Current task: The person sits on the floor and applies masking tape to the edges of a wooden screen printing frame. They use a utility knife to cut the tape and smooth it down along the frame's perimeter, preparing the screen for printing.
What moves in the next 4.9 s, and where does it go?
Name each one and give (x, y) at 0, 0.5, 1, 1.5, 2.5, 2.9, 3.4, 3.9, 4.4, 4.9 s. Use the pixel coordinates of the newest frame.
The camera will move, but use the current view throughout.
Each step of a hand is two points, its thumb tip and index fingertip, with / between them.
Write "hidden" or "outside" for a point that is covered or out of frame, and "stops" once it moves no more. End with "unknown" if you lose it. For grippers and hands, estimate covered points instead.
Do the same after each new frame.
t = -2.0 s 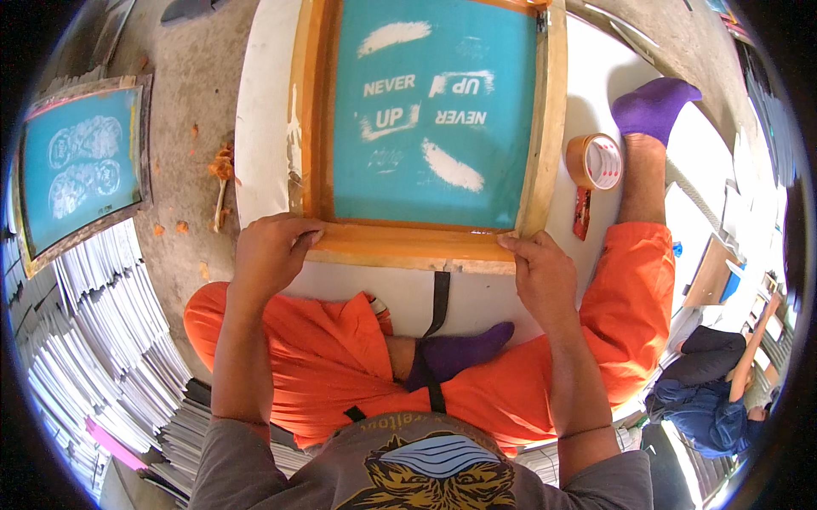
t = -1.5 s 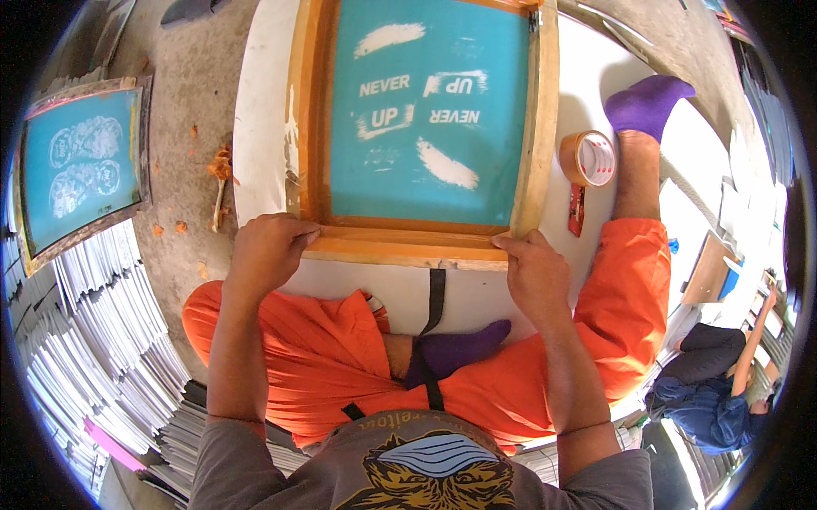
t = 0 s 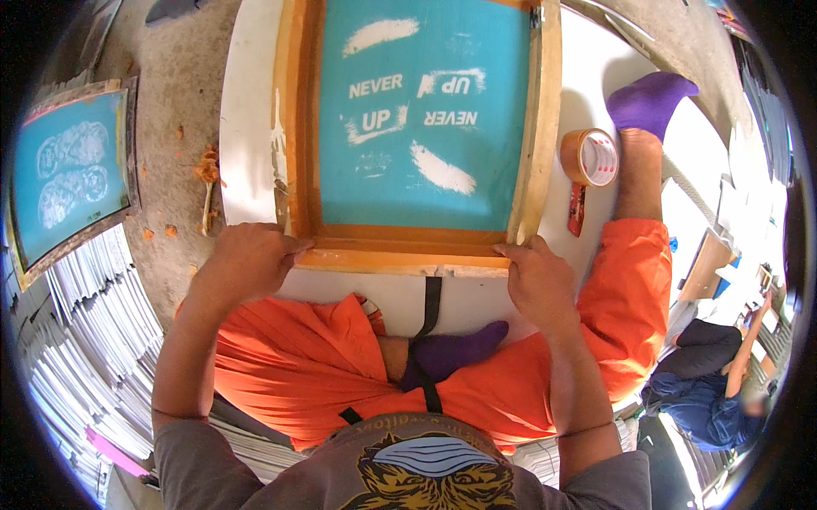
left hand: (287, 263)/(300, 247) (393, 272)/(398, 251) (393, 269)/(386, 255) (333, 262)/(328, 232) (311, 261)/(318, 228) (314, 286)/(289, 229) (391, 261)/(403, 224) (389, 273)/(407, 235) (397, 278)/(400, 232) (353, 267)/(303, 219)
right hand: (517, 264)/(502, 251) (431, 273)/(429, 239) (469, 271)/(477, 252) (467, 264)/(478, 246) (472, 247)/(476, 220) (456, 284)/(473, 239) (407, 286)/(419, 233) (467, 273)/(501, 230) (459, 273)/(484, 228) (487, 266)/(520, 229)

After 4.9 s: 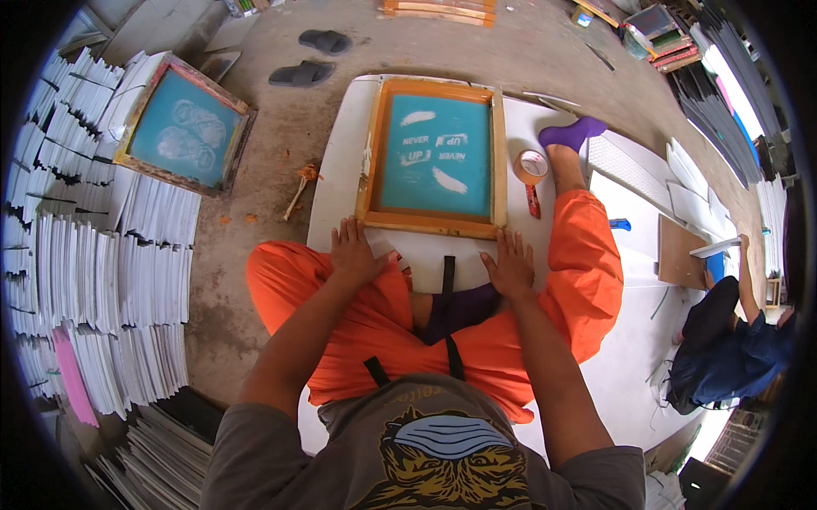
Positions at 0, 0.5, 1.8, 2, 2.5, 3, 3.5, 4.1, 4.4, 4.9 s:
left hand: (390, 255)/(362, 216) (386, 248)/(368, 210) (426, 241)/(430, 219) (423, 242)/(424, 222) (417, 251)/(399, 229) (377, 256)/(373, 236) (382, 263)/(383, 240) (389, 260)/(390, 239) (398, 260)/(398, 239) (390, 266)/(382, 241)
right hand: (483, 255)/(502, 230) (463, 257)/(479, 225) (435, 250)/(436, 216) (449, 254)/(444, 224) (477, 257)/(476, 239) (481, 266)/(483, 245) (456, 270)/(455, 240) (448, 272)/(450, 240) (446, 271)/(451, 241) (472, 279)/(479, 250)

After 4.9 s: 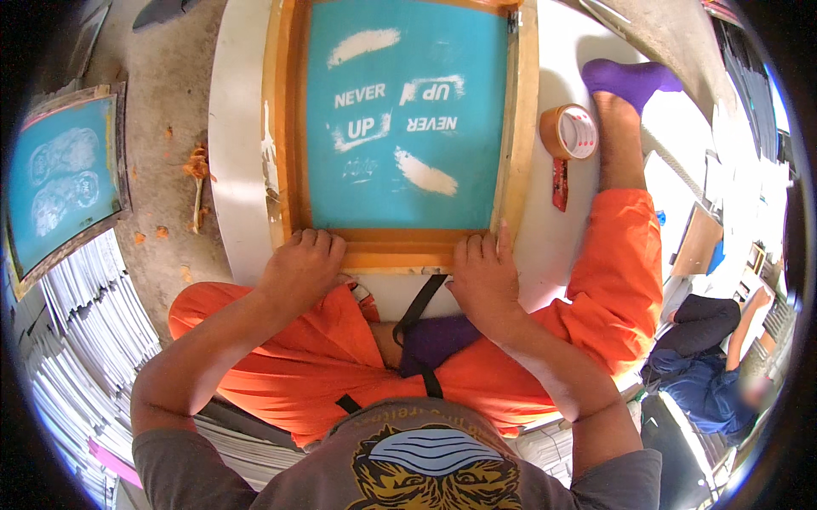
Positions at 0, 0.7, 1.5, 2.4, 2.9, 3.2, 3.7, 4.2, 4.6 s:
left hand: (345, 280)/(327, 247) (314, 241)/(308, 225) (313, 273)/(298, 224) (300, 224)/(267, 222) (296, 214)/(272, 215) (287, 199)/(273, 202) (298, 201)/(286, 206) stops
right hand: (458, 279)/(471, 243) (474, 265)/(476, 224) (486, 275)/(493, 228) (496, 253)/(512, 215) (502, 240)/(520, 205) (421, 241)/(421, 225) (333, 208)/(340, 205) (325, 211)/(334, 206) (333, 210)/(339, 207)

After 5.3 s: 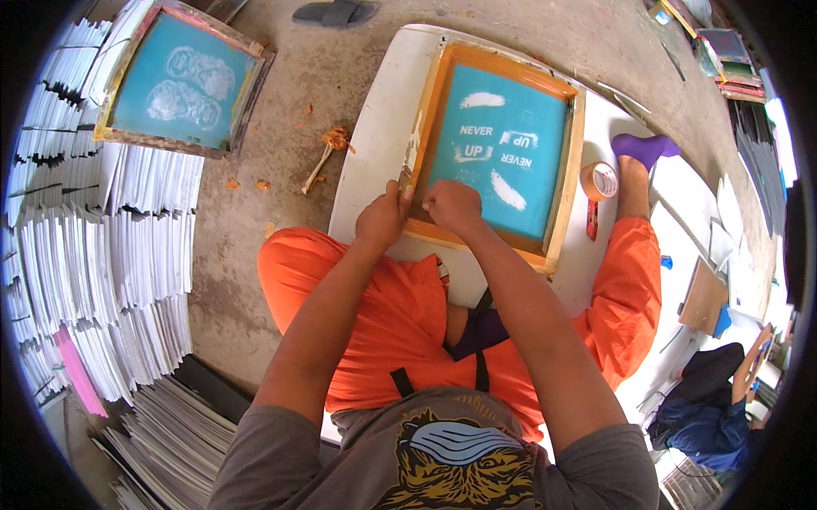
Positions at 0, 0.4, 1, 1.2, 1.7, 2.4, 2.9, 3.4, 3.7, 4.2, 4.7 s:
wooden screen printing frame with teal NEVER UP mesh: (497, 152) (497, 152) (494, 150) (493, 148) (451, 141) (453, 128) (481, 153) (486, 153) (483, 155) (481, 156) (489, 155)
roll of brown tape: (599, 181) (599, 181) (599, 181) (599, 181) (599, 181) (599, 181) (599, 181) (599, 181) (599, 181) (605, 185) (596, 225)
left hand: (409, 193)/(394, 196) (411, 192)/(393, 195) (404, 194)/(382, 192) (392, 183)/(376, 178) (351, 173)/(333, 184) (357, 163)/(336, 159) (369, 159)/(361, 157) (393, 156)/(365, 166) (383, 146)/(364, 155) (366, 145)/(356, 156) (518, 176)/(523, 161)
right hand: (428, 209)/(433, 209) (444, 192)/(445, 191) (549, 216)/(560, 216) (538, 216)/(559, 206) (498, 180)/(516, 166) (485, 212)/(506, 183) (477, 245)/(507, 225) (482, 247)/(510, 227) (487, 244)/(514, 225) (595, 197)/(599, 193) (578, 255)/(585, 243)

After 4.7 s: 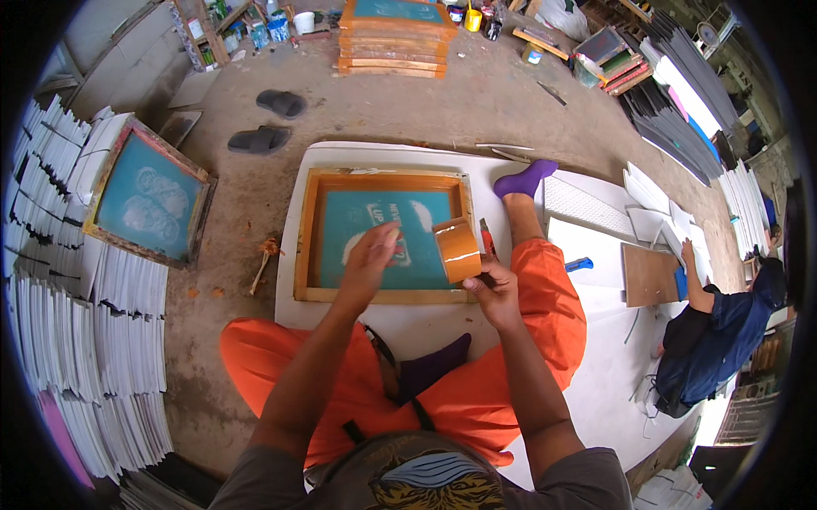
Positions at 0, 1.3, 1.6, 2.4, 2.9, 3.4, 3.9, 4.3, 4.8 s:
roll of brown tape: (458, 250) (404, 286) (404, 294) (413, 334) (403, 350) (399, 312) (367, 292) (333, 277) (370, 284)
left hand: (389, 237)/(395, 227) (377, 267)/(394, 241) (374, 259)/(401, 248) (410, 328)/(411, 299) (407, 326)/(398, 320) (396, 295)/(387, 295) (360, 268)/(359, 269) (332, 259)/(334, 265) (359, 277)/(361, 280)
right hand: (462, 282)/(463, 269) (436, 292)/(437, 277) (432, 298)/(438, 294) (426, 313)/(429, 312) (410, 316)/(414, 312) (393, 318)/(422, 287) (366, 297)/(391, 271) (336, 290)/(352, 262) (364, 304)/(380, 273)

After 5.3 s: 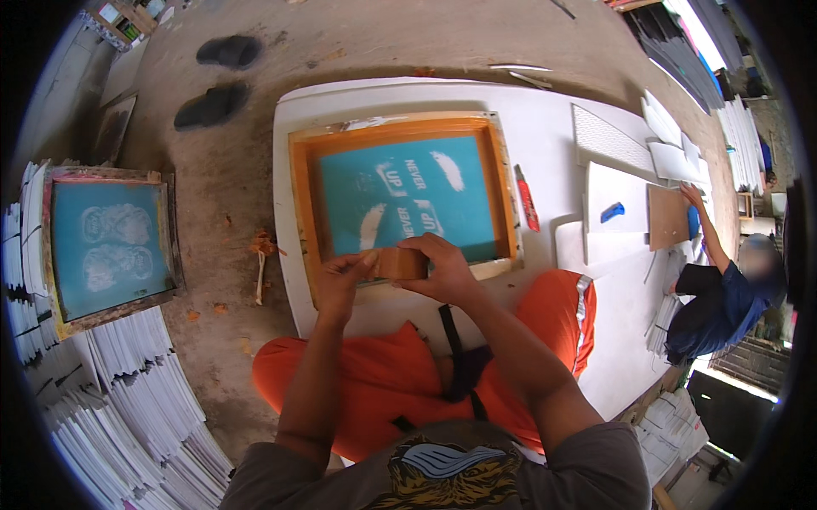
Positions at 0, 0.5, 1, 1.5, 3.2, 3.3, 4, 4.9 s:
roll of brown tape: (403, 264) (418, 262) (502, 258) (535, 255) (536, 246) (538, 246) (530, 246) (528, 245)
left hand: (371, 256)/(371, 258) (383, 256)/(383, 259) (353, 268)/(354, 270) (319, 261)/(320, 265) (323, 277)/(324, 277) (323, 276)/(324, 276) (328, 281)/(320, 281) (325, 278)/(320, 288)
right hand: (398, 285)/(402, 245) (412, 286)/(409, 243) (492, 277)/(492, 240) (520, 277)/(528, 241) (525, 244)/(530, 237) (524, 243)/(529, 237) (514, 244)/(522, 238) (515, 246)/(522, 239)

